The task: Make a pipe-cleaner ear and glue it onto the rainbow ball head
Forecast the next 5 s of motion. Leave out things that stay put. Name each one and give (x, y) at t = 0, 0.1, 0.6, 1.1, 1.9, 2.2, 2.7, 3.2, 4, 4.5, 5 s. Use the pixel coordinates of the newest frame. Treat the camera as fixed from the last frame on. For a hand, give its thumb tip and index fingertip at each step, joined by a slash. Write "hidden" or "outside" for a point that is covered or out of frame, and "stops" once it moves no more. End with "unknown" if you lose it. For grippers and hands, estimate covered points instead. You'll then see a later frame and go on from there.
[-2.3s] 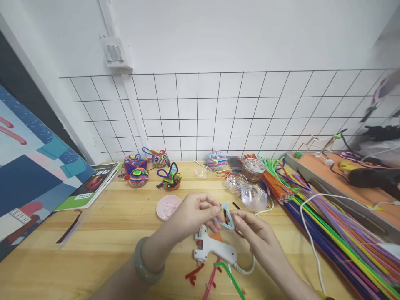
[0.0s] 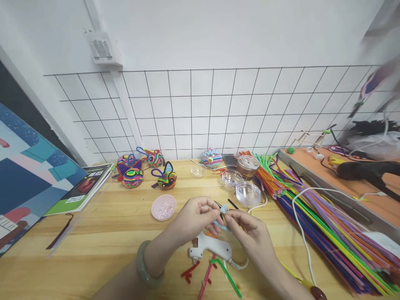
light blue pipe-cleaner triangle ear: (223, 217) (223, 218) (222, 218) (222, 217) (222, 218) (222, 219) (221, 221) (220, 225) (219, 229) stops
left hand: (225, 212)/(221, 214) (225, 212)/(221, 215) (225, 213)/(220, 214) (225, 214)/(220, 215) (225, 217)/(220, 217) (223, 213)/(220, 217) (222, 209)/(218, 214) (222, 213)/(217, 222) (223, 219)/(216, 226) (220, 224)/(216, 228) (219, 223)/(216, 228)
right hand: (226, 217)/(222, 223) (226, 217)/(221, 222) (225, 217)/(222, 223) (226, 217)/(222, 223) (226, 216)/(223, 225) (226, 215)/(223, 224) (226, 217)/(223, 227) (225, 219)/(222, 229) (224, 220)/(220, 231) (223, 220)/(220, 231) (224, 218)/(218, 219)

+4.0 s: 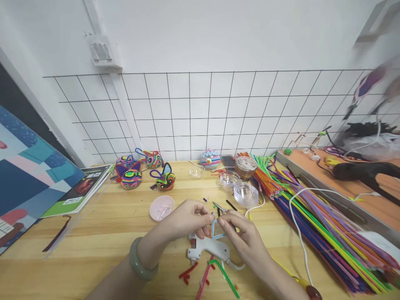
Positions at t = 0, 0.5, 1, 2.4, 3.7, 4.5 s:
right hand: (221, 220)/(218, 232) (220, 221)/(217, 231) (221, 218)/(216, 220) (224, 223)/(214, 219) (217, 223)/(218, 226) (221, 219)/(217, 216)

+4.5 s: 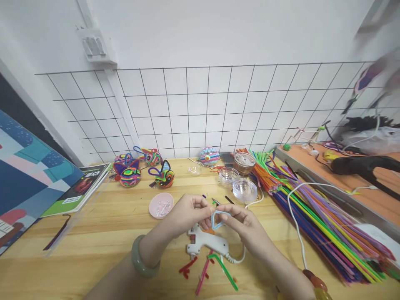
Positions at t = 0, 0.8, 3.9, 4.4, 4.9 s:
light blue pipe-cleaner triangle ear: (217, 219) (221, 223) (206, 191) (204, 187) (204, 184)
left hand: (218, 211)/(213, 218) (219, 217)/(217, 223) (197, 189)/(197, 184) (195, 186)/(195, 181) (196, 184)/(196, 179)
right hand: (219, 215)/(216, 212) (216, 220)/(218, 225) (262, 157)/(263, 154) unknown

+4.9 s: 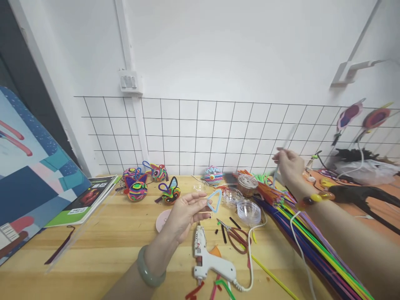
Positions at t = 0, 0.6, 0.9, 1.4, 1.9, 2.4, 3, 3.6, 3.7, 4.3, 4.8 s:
light blue pipe-cleaner triangle ear: (215, 201) (215, 202) (209, 194) (209, 192) (214, 196) (216, 198) (218, 199) (220, 201) (221, 201) (218, 204) (216, 203)
long light blue pipe cleaner: (283, 158) (268, 168) (242, 169) (227, 203) (227, 204) (228, 206) (228, 207) stops
left hand: (209, 201)/(207, 196) (210, 202)/(208, 197) (203, 196)/(201, 191) (203, 195)/(202, 190) (208, 198)/(206, 193) (211, 200)/(207, 194) (213, 202)/(208, 197) (216, 205)/(212, 200) (215, 202)/(214, 199) (217, 206)/(219, 212) (216, 203)/(217, 210)
right hand: (277, 153)/(273, 153) (265, 156)/(261, 153) (240, 177)/(231, 174) (231, 213)/(220, 207) (227, 212)/(221, 213) (226, 212)/(220, 215) (221, 212)/(216, 215) (221, 210)/(225, 219) (222, 210)/(226, 218) (220, 214)/(224, 222) (221, 208)/(226, 221)

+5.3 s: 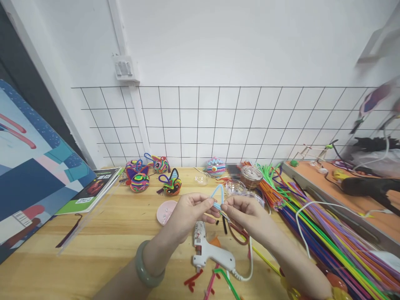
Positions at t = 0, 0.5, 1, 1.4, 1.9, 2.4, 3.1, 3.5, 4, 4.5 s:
white hot glue gun: (207, 249) (207, 249) (207, 249) (204, 248) (203, 242) (238, 196) (235, 197) stops
light blue pipe-cleaner triangle ear: (218, 197) (220, 197) (202, 182) (198, 176) (190, 170) (184, 165) (192, 170) stops
long light blue pipe cleaner: (222, 209) (225, 209) (223, 205) (214, 217) stops
left hand: (217, 199)/(220, 205) (216, 198)/(217, 206) (198, 185)/(199, 191) (193, 180)/(195, 184) (183, 175)/(183, 176) (178, 172)/(179, 172) (186, 177)/(185, 178) stops
right hand: (220, 203)/(226, 216) (221, 203)/(230, 217) (226, 205)/(227, 211) (220, 249)/(213, 244) (223, 254)/(211, 239) (234, 214)/(229, 219) stops

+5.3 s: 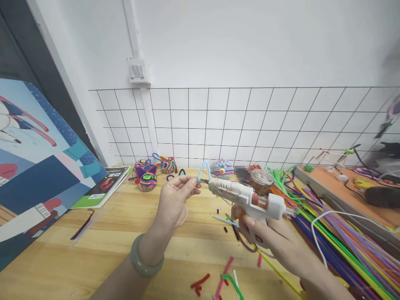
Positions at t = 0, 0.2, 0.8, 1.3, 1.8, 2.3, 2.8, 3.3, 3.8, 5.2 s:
white hot glue gun: (248, 201) (247, 201) (247, 201) (248, 201) (248, 201) (247, 201) (248, 200) (250, 200) (247, 199) (199, 234)
light blue pipe-cleaner triangle ear: (204, 172) (204, 173) (205, 173) (205, 172) (204, 172) (205, 173) (204, 173) (203, 173) (203, 173) (187, 163)
left hand: (198, 178)/(197, 179) (199, 179)/(196, 180) (199, 179)/(197, 180) (199, 179)/(197, 180) (199, 179)/(197, 179) (200, 179)/(197, 180) (200, 179)/(197, 180) (197, 178)/(196, 179) (196, 178)/(196, 180) (180, 170)/(179, 170)
right hand: (244, 215)/(238, 220) (242, 214)/(238, 221) (243, 215)/(238, 220) (243, 215)/(241, 224) (243, 216)/(243, 226) (243, 215)/(242, 225) (243, 216)/(245, 228) (245, 215)/(245, 227) (243, 215)/(239, 222) (210, 244)/(207, 237)

